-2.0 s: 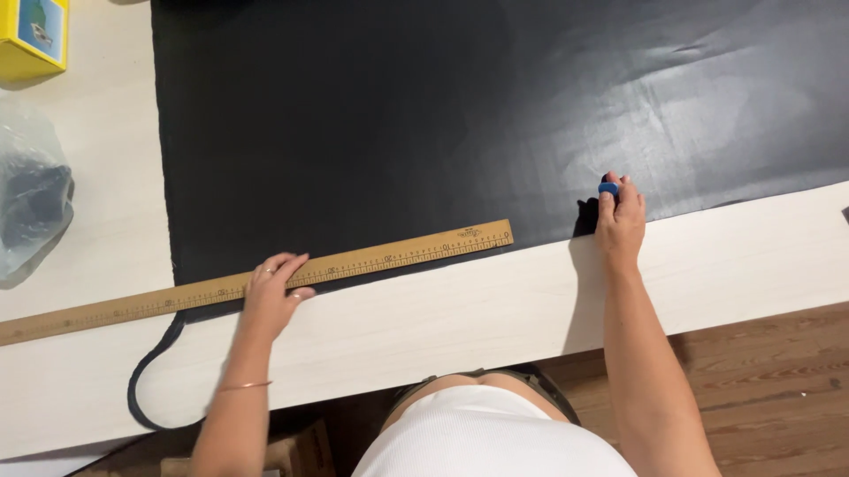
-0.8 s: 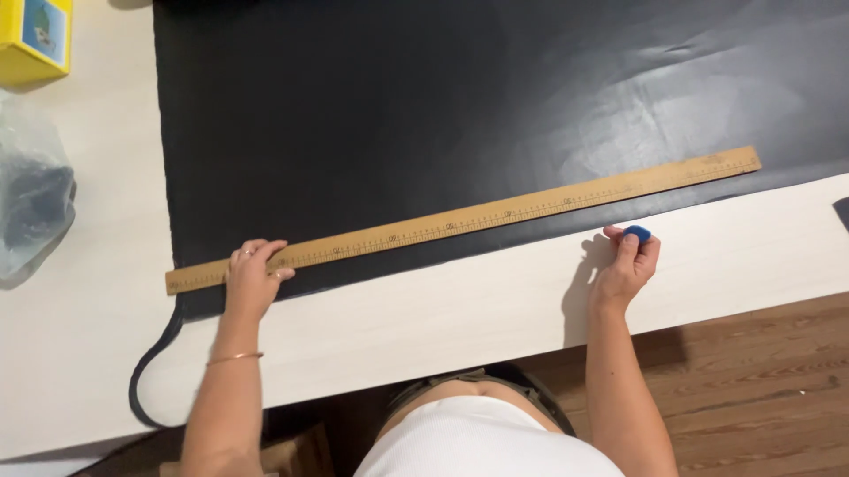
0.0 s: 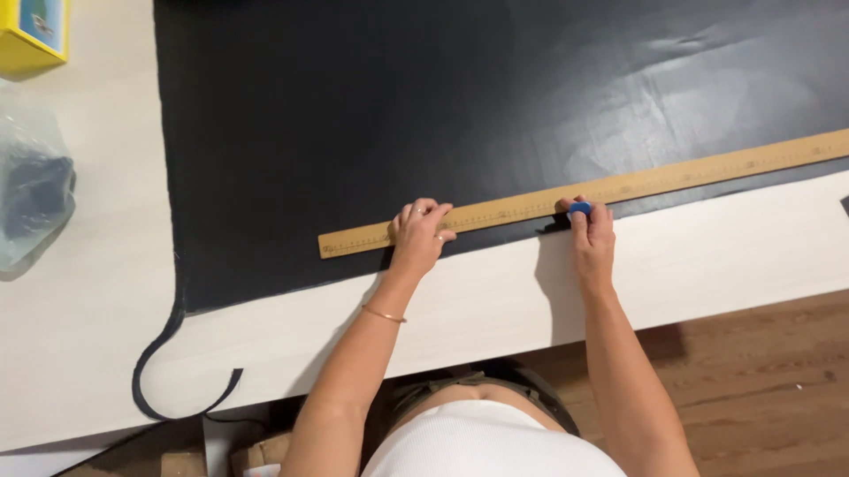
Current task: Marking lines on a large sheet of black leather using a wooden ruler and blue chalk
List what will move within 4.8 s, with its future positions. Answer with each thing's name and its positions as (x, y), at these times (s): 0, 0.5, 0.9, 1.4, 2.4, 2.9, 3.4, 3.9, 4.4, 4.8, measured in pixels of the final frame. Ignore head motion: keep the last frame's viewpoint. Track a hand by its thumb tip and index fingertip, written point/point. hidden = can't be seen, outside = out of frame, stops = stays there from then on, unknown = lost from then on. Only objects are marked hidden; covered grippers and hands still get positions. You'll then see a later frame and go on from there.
wooden ruler: (625, 187) (626, 185) (618, 191) (621, 193) (619, 195) (599, 199) (590, 196) stops
blue tailor's chalk: (580, 209) (571, 215) (564, 224) (567, 223) (560, 225) (424, 257) (407, 257) stops
left hand: (454, 236)/(450, 208) (378, 254)/(368, 223) (367, 260)/(360, 235) (368, 260)/(360, 236) (366, 266)/(361, 237) stops
right hand: (577, 209)/(573, 207) (570, 218)/(565, 209) (563, 225)/(558, 217) (566, 221)/(561, 215) (561, 227)/(556, 222) (421, 264)/(426, 258) (406, 264)/(411, 262) (415, 265)/(418, 264) (408, 264)/(416, 265) (407, 265)/(413, 267)

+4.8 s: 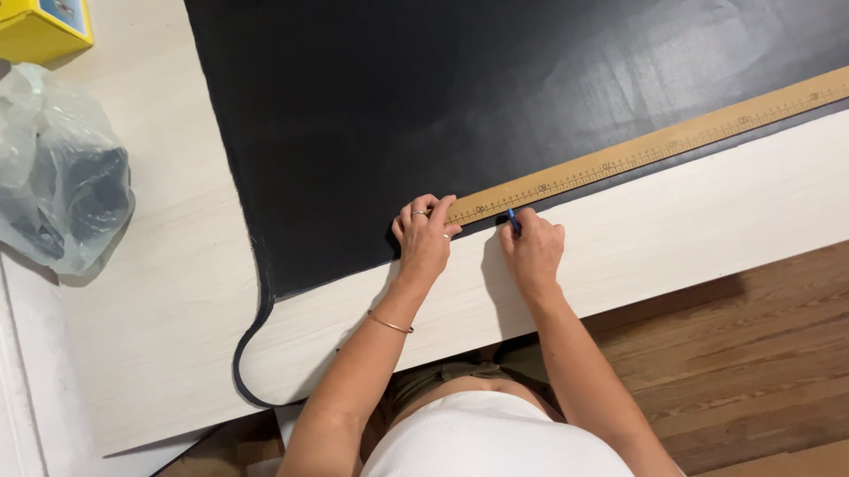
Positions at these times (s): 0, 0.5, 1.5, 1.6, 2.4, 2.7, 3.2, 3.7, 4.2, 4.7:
wooden ruler: (743, 117) (746, 120) (611, 163) (608, 165) (630, 157) (626, 161) (613, 164) (602, 162) stops
blue tailor's chalk: (512, 217) (597, 224) (650, 186) (631, 181) (642, 175) (639, 177) (444, 243) (412, 247) (407, 251) (420, 259)
left hand: (459, 227)/(453, 198) (459, 229)/(451, 199) (342, 264)/(335, 239) (341, 263)/(335, 238) (361, 259)/(354, 233) (362, 261)/(355, 234) (358, 263)/(352, 235) stops
right hand: (508, 224)/(517, 225) (597, 229)/(595, 233) (649, 187)/(646, 184) (636, 183)/(636, 176) (644, 178)/(648, 175) (636, 179)/(642, 178) (441, 253)/(447, 248) (408, 255)/(415, 255) (405, 257)/(410, 256) (420, 269)/(419, 261)

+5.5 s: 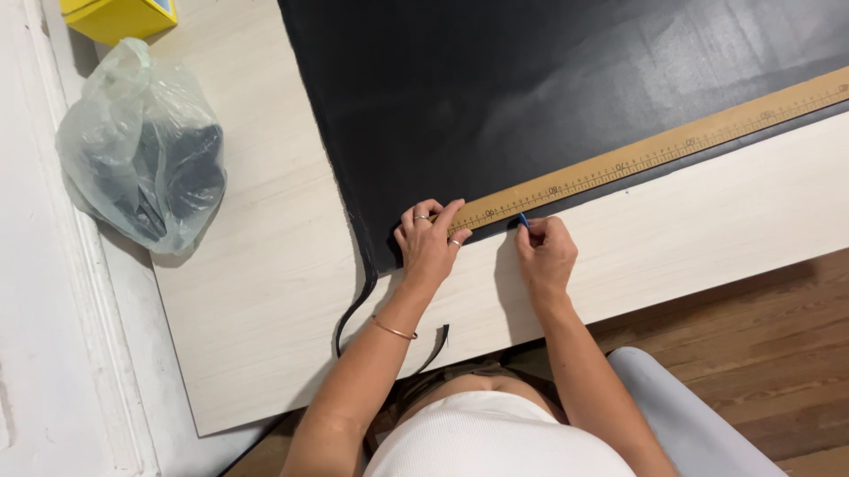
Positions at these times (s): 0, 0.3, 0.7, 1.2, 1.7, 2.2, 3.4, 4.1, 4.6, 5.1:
wooden ruler: (765, 111) (765, 111) (765, 111) (765, 111) (771, 113) (669, 143) (713, 131) (693, 139) stops
blue tailor's chalk: (524, 220) (521, 219) (521, 218) (540, 218) (691, 190) (657, 166) (632, 178) (455, 238) (427, 253) (425, 254)
left hand: (467, 232)/(461, 203) (466, 232)/(461, 204) (467, 231)/(461, 203) (468, 234)/(463, 204) (464, 236)/(461, 204) (425, 249)/(420, 218) (407, 254)/(403, 227) stops
right hand: (524, 226)/(533, 232) (524, 225)/(529, 230) (521, 226)/(530, 227) (539, 228)/(550, 229) (678, 191)/(697, 184) (651, 170)/(655, 161) (631, 182)/(630, 168) (454, 244)/(463, 243) (427, 259)/(434, 260) (426, 261)/(431, 261)

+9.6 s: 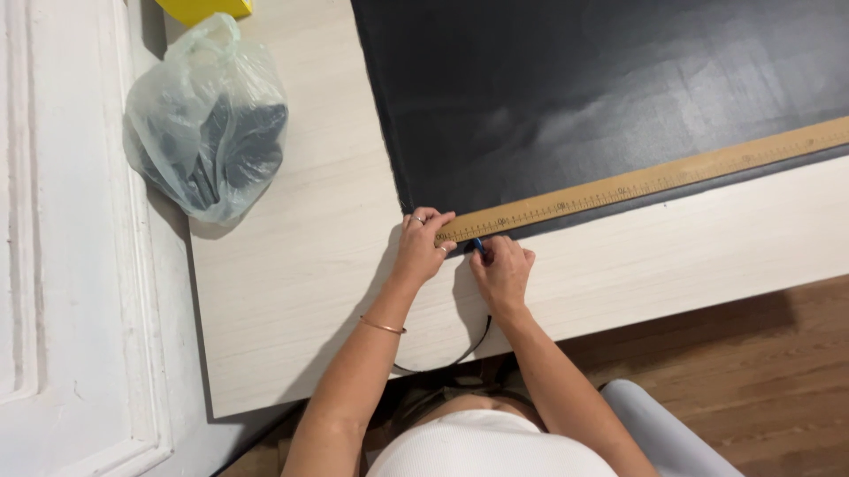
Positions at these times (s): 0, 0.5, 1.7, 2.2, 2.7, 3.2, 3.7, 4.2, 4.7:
blue tailor's chalk: (479, 246) (480, 247) (485, 243) (474, 249) (473, 246) (490, 248) (509, 250) (531, 253) (476, 250)
right hand: (477, 253)/(484, 250) (478, 253)/(485, 252) (485, 247)/(489, 250) (473, 254)/(480, 255) (471, 253)/(478, 251) (470, 250)/(477, 251) (468, 258)/(481, 262) (530, 258)/(528, 251) (472, 252)/(479, 245)

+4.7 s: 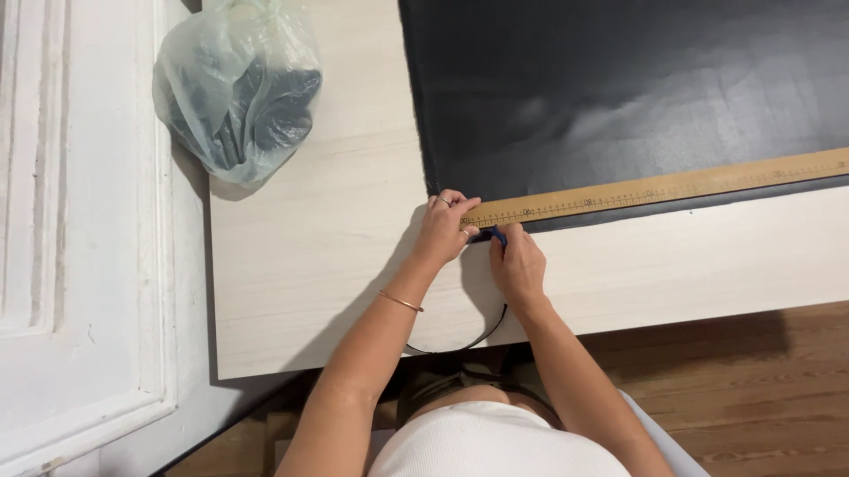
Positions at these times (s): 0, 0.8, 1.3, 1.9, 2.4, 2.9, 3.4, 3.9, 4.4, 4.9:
wooden ruler: (779, 170) (779, 170) (779, 170) (779, 170) (779, 170) (779, 170) (779, 170) (779, 170) (516, 280) outside
blue tailor's chalk: (500, 237) (525, 217) (795, 297) (789, 288) outside outside outside outside outside outside
left hand: (476, 232)/(478, 201) (478, 232)/(479, 202) (440, 205)/(439, 180) (566, 246)/(572, 218) (804, 256)/(808, 210) outside outside outside outside outside
right hand: (496, 239)/(504, 232) (523, 225)/(529, 209) (791, 296)/(796, 295) (806, 282)/(804, 282) outside outside outside outside outside outside

